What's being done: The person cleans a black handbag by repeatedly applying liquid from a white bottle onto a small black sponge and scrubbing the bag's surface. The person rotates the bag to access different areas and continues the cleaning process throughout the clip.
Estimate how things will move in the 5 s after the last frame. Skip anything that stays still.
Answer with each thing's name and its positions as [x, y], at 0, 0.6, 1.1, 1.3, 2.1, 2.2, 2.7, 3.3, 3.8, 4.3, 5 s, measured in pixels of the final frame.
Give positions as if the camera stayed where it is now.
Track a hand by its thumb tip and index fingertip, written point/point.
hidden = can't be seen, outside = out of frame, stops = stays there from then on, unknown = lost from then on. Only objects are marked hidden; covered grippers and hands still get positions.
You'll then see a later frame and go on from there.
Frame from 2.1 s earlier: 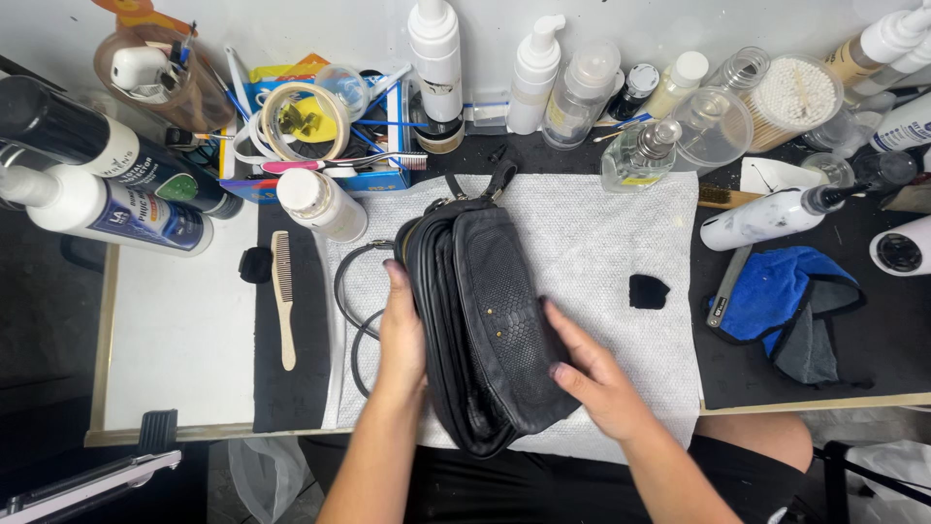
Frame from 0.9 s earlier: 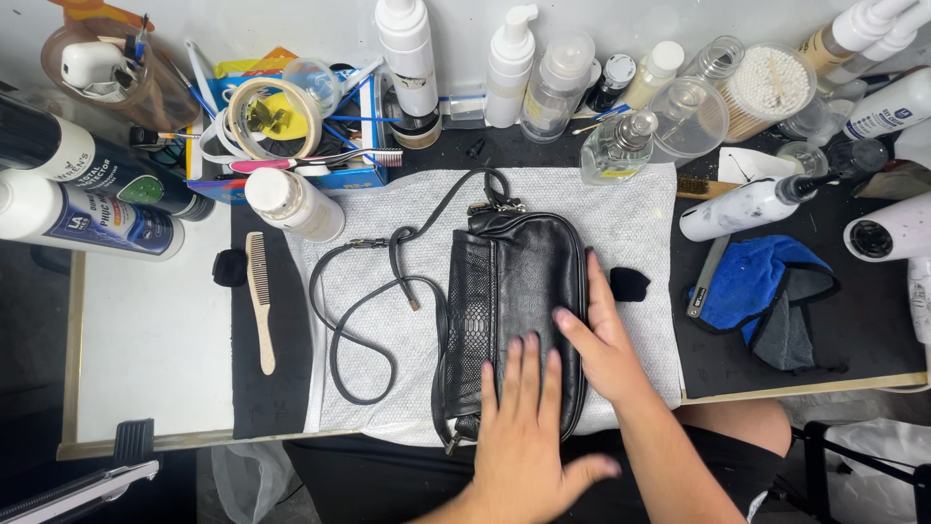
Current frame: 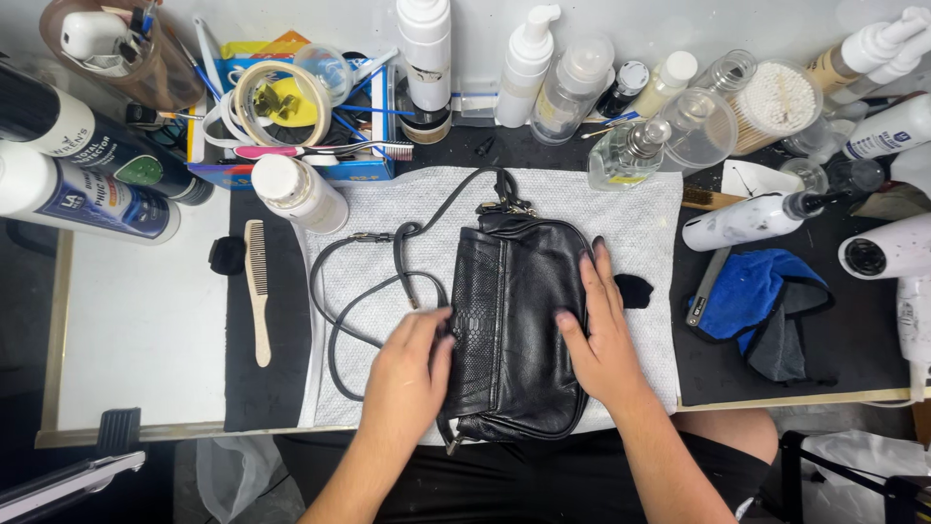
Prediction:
black leather handbag: [518, 326] [521, 337] [512, 331] [510, 333] [502, 328] [507, 320] [461, 341] [450, 330] [453, 344] [323, 404] [520, 299]
left hand: [450, 343]/[447, 310] [480, 327]/[488, 290] [488, 315]/[518, 319] [466, 316]/[496, 322] [389, 279]/[374, 282] [384, 271]/[371, 275] [474, 221]/[460, 186] [386, 353]/[335, 336] [385, 410]/[322, 347] [188, 467]/[184, 357] [434, 221]/[422, 176]
right hand: [562, 312]/[585, 257] [582, 315]/[600, 265] [573, 302]/[572, 258] [575, 298]/[583, 249] [600, 314]/[631, 267] [605, 314]/[636, 267] [586, 398]/[601, 388] [503, 261]/[528, 205] [532, 265]/[531, 221] [488, 371]/[457, 349] [614, 349]/[620, 307]

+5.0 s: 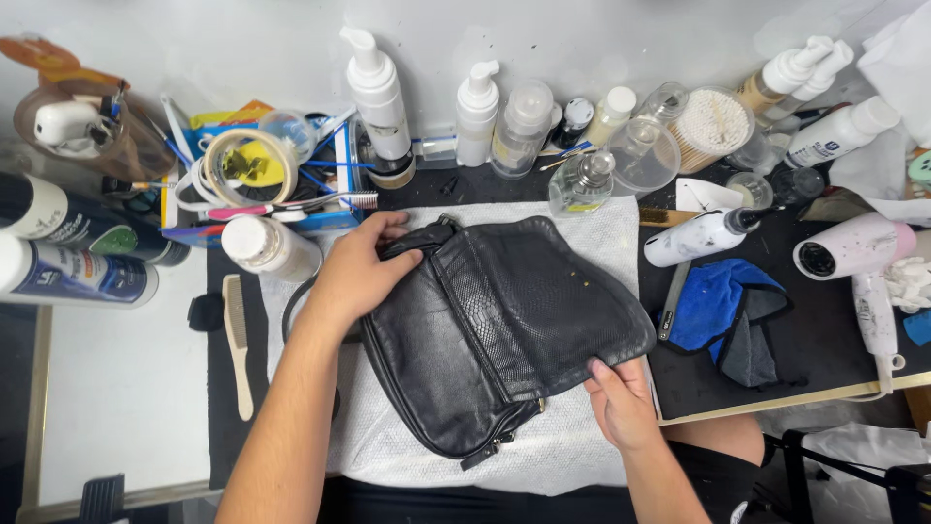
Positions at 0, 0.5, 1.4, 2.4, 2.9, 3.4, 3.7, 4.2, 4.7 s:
black leather handbag: [495, 327] [472, 343] [427, 342] [435, 346] stops
small black sponge: [599, 317] [599, 317] [624, 329] [573, 366] [534, 389] [544, 396] [546, 379] [511, 356] [512, 358]
white squeeze bottle with black nozzle: [698, 237] [698, 237] [698, 237] [698, 237] [698, 237] [710, 238] [701, 255] [626, 323] [621, 316]
left hand: [413, 259]/[401, 219] [377, 317]/[340, 292] [534, 370]/[484, 293] [566, 390]/[557, 330] [532, 410]/[517, 367] [543, 419]/[530, 377] [540, 403]/[530, 357] [510, 379]/[497, 335] [490, 356]/[522, 375]
right hand: [596, 368]/[598, 327] [541, 402]/[536, 375] [614, 353]/[641, 318] [583, 382]/[593, 340] [663, 304]/[733, 280] [682, 256]/[727, 225] [667, 276]/[708, 241] [634, 326]/[610, 303] [632, 319]/[610, 300]

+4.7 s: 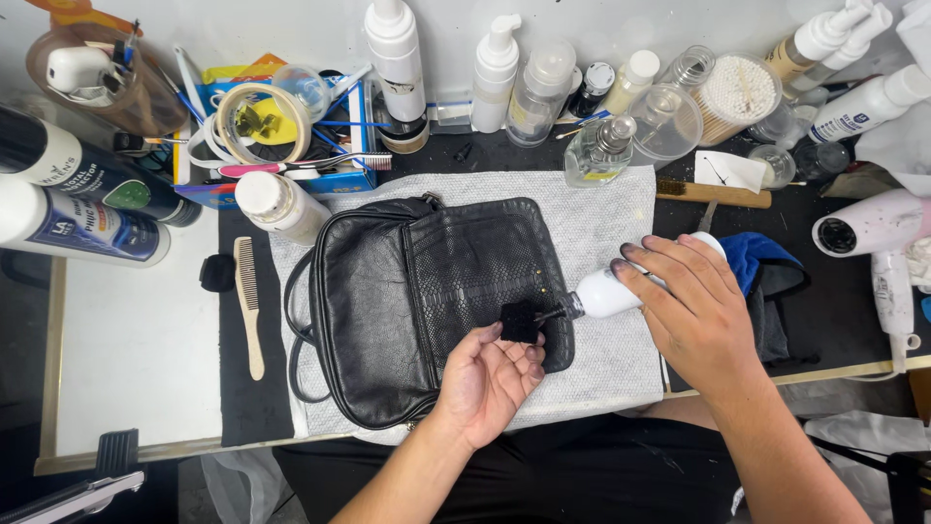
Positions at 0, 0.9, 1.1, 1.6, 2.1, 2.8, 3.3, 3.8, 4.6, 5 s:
small black sponge: [519, 322] [516, 320] [527, 324] [526, 313] [526, 309] [524, 298] [521, 299] [516, 294] [526, 301] [537, 300]
white squeeze bottle with black nozzle: [633, 282] [619, 279] [621, 275] [622, 266] [621, 256] [622, 250] [622, 251] [646, 237] [725, 209] [725, 209]
left hand: [495, 324]/[526, 342] [524, 346]/[510, 295] [520, 337]/[522, 300] [498, 304]/[519, 298] [497, 299]/[511, 297] [493, 292]/[509, 291] [492, 289]/[507, 287] [484, 290]/[500, 282] [496, 300]/[511, 287] [510, 306]/[523, 293]
right hand: [643, 288]/[622, 267] [627, 286]/[600, 265] [631, 281]/[608, 258] [632, 272]/[604, 255] [628, 268]/[600, 244] [626, 262]/[597, 237] [625, 262]/[597, 240] [618, 261]/[657, 217] [694, 240]/[778, 219] [531, 325]/[554, 285]

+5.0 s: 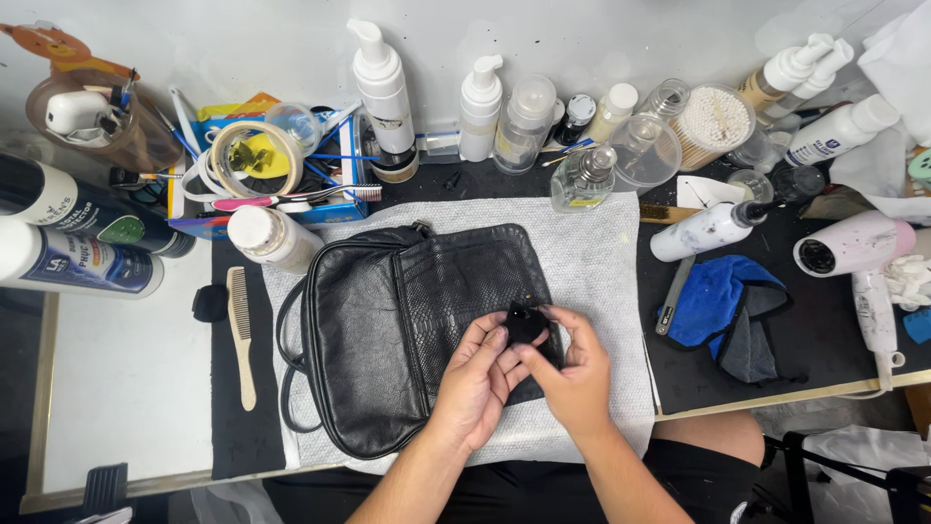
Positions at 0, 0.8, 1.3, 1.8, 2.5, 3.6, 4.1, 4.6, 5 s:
small black sponge: [525, 325] [520, 258] [536, 330] [522, 359] [472, 355] [429, 269] [519, 254] [505, 257] [472, 266]
left hand: [498, 331]/[511, 318] [456, 346]/[454, 316] [452, 376]/[448, 350] [414, 375]/[410, 355] [405, 356]/[405, 326] [397, 349]/[403, 330] stops
right hand: [521, 349]/[542, 309] [529, 273]/[524, 244] [541, 337]/[529, 318] [531, 372]/[519, 350] [481, 363]/[464, 347] [445, 291]/[426, 276] [530, 266]/[522, 245] [518, 268]/[507, 250] [475, 284]/[459, 267]

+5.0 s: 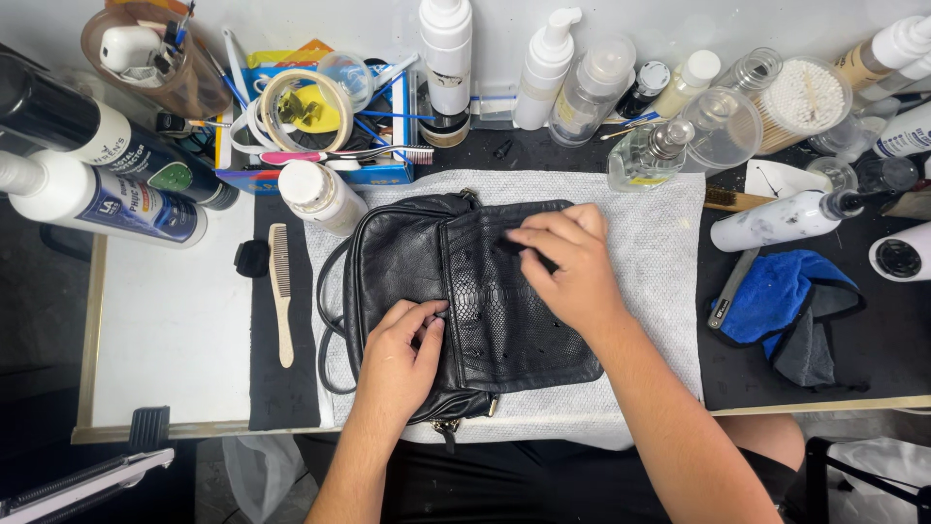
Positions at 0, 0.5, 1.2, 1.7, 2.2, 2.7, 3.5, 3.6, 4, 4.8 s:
small black sponge: [519, 240] [527, 301] [554, 272] [551, 288] [559, 276] [562, 293] [554, 218] [553, 219] [582, 373] [574, 306]
left hand: [441, 319]/[445, 303] [442, 321]/[444, 303] [442, 320]/[446, 302] [446, 324]/[449, 301] [446, 324]/[449, 301] [446, 325]/[445, 303] [447, 329]/[446, 303] [447, 328]/[446, 302] [450, 329]/[448, 302] [494, 353]/[457, 300]
right hand: [521, 259]/[507, 240] [538, 310]/[523, 297] [567, 298]/[548, 280] [551, 306]/[555, 284] [556, 288]/[556, 277] [561, 302]/[560, 289] [550, 225]/[554, 212] [548, 232]/[552, 220] [577, 393]/[571, 371] [577, 322]/[578, 308]

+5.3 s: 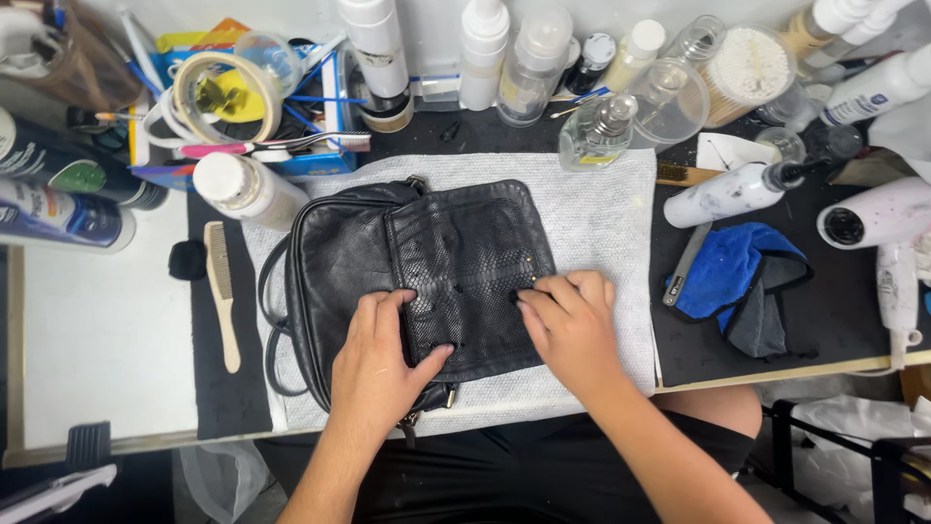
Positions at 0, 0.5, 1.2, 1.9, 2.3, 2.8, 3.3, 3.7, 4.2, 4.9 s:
small black sponge: [518, 298] [507, 311] [517, 243] [489, 319] [491, 330] [455, 331] [476, 343] [427, 350] [513, 323] [417, 270]
left hand: [447, 352]/[404, 293] [448, 352]/[405, 294] [526, 402]/[528, 367] [530, 454]/[533, 382] [514, 454]/[522, 396] [455, 387]/[402, 312] [459, 396]/[403, 310] [456, 395]/[403, 310] [459, 394]/[402, 306] [524, 424]/[517, 368]
right hand: [518, 314]/[520, 301] [508, 325]/[506, 310] [521, 257]/[523, 244] [495, 328]/[489, 315] [504, 342]/[488, 334] [457, 343]/[453, 330] [490, 361]/[476, 349] [450, 363]/[435, 350] [524, 336]/[515, 325] [427, 284]/[421, 268]

